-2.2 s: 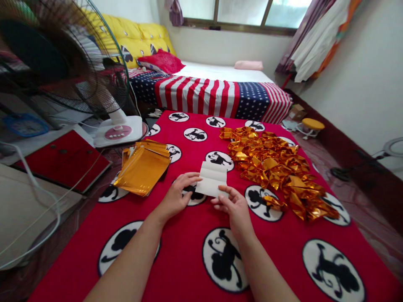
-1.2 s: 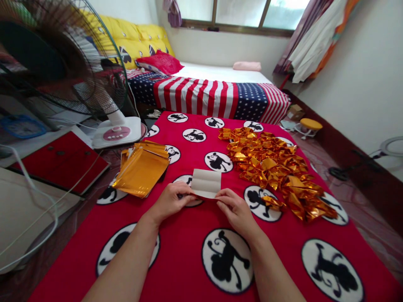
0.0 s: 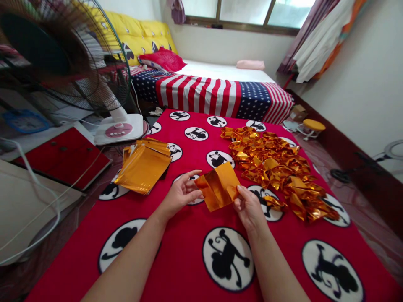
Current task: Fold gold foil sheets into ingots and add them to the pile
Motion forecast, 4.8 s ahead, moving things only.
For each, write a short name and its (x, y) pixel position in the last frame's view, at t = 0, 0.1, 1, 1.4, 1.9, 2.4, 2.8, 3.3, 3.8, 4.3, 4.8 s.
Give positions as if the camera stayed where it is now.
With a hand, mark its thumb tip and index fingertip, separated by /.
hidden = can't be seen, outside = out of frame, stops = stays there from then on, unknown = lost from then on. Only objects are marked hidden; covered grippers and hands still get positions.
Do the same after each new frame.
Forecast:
gold foil sheet with white back: (219, 186) (218, 186) (210, 190) (212, 189) (211, 193) (199, 170) (205, 166) (208, 188) (208, 185) (208, 192) (208, 190)
left hand: (204, 193)/(201, 173) (204, 193)/(201, 173) (202, 185)/(199, 189) (203, 188)/(199, 171) (201, 189)/(201, 174) (199, 184)/(200, 176) (194, 177)/(196, 175) (198, 185)/(201, 180) (199, 181)/(190, 165) (197, 180)/(198, 175) (204, 192)/(201, 175)
right hand: (236, 185)/(240, 191) (235, 185)/(239, 190) (223, 191)/(230, 178) (226, 191)/(226, 184) (225, 191)/(224, 186) (198, 213)/(210, 181) (197, 213)/(209, 181) (224, 196)/(223, 191) (223, 189)/(226, 184) (227, 190)/(224, 188) (220, 193)/(222, 184)

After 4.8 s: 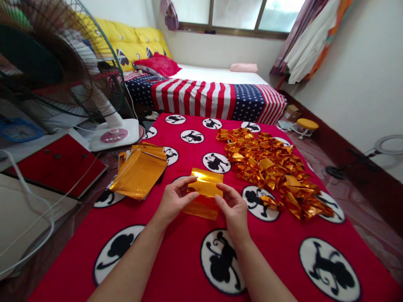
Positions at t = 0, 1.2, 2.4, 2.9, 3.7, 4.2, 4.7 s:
gold foil sheet with white back: (204, 193) (205, 190) (205, 187) (205, 187) (205, 187) (205, 186) (206, 181)
left hand: (200, 194)/(197, 178) (196, 188)/(195, 184) (188, 191)/(197, 192) (186, 197)/(198, 194) (187, 198)/(199, 196) (188, 197)/(199, 197) (198, 192)/(198, 193)
right hand: (216, 195)/(218, 186) (219, 194)/(219, 188) (223, 201)/(213, 199) (221, 202)/(213, 199) (221, 202)/(213, 199) (221, 202)/(213, 199) (217, 193)/(214, 194)

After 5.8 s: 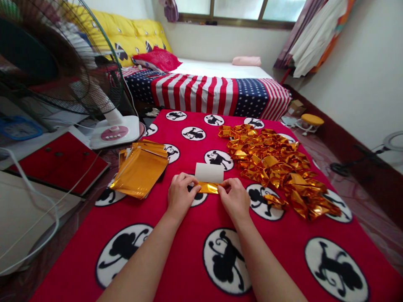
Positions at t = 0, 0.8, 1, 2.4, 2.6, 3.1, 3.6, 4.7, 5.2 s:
left hand: (198, 186)/(197, 184) (203, 187)/(199, 185) (204, 187)/(199, 186) (202, 190)/(199, 186) (202, 190)/(199, 185) (193, 187)/(198, 185) (198, 187)/(198, 186) (226, 203)/(230, 187) (204, 202)/(205, 183)
right hand: (221, 186)/(222, 188) (218, 185)/(220, 185) (210, 188)/(220, 185) (218, 191)/(220, 186) (218, 191)/(219, 185) (224, 193)/(220, 186) (229, 192)/(221, 186) (211, 208)/(216, 187) (212, 204)/(219, 185)

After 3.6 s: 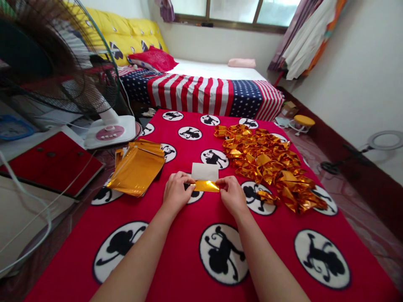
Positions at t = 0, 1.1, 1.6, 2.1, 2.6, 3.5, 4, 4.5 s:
gold foil sheet with white back: (205, 178) (204, 175) (205, 177) (205, 175) (206, 175) (204, 178) (209, 189) (203, 188)
left hand: (194, 185)/(195, 184) (221, 199)/(225, 184) (200, 199)/(202, 182) (197, 200)/(202, 182) (217, 200)/(216, 180) (195, 196)/(193, 175) (200, 187)/(197, 174) (198, 188)/(196, 177)
right hand: (224, 190)/(217, 184) (207, 205)/(211, 185) (208, 201)/(215, 183) (189, 205)/(200, 182) (208, 206)/(214, 185) (212, 194)/(214, 179) (222, 173)/(224, 167) (210, 187)/(211, 181)

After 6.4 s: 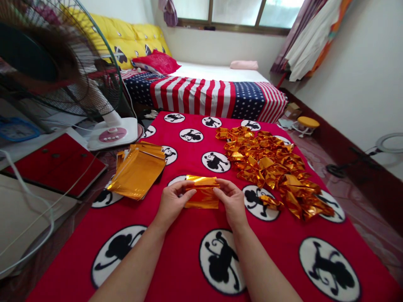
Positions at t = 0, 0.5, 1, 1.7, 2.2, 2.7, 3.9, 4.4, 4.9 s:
right hand: (214, 188)/(216, 180) (213, 188)/(215, 185) (213, 189)/(216, 185) (212, 189)/(216, 187) (213, 189)/(217, 187) (213, 189)/(216, 187) (213, 190)/(216, 183) (214, 189)/(216, 188) (216, 188)/(217, 190)

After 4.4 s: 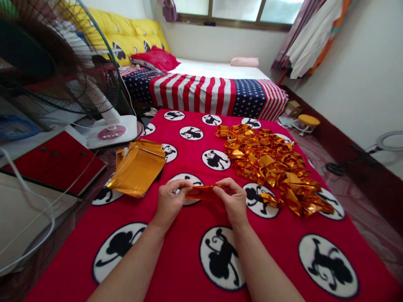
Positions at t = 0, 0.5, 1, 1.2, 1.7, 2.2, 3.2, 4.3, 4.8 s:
gold foil sheet with white back: (201, 191) (202, 193) (202, 200) (201, 201) (201, 201) (202, 202) (200, 202) (200, 199) (201, 197)
left hand: (189, 186)/(192, 186) (192, 185)/(191, 185) (194, 187)/(189, 186) (192, 188)/(191, 189) (190, 190)/(194, 192) (202, 188)/(196, 192) (194, 189)/(194, 191) (192, 186)/(189, 189) (191, 184)/(191, 186)

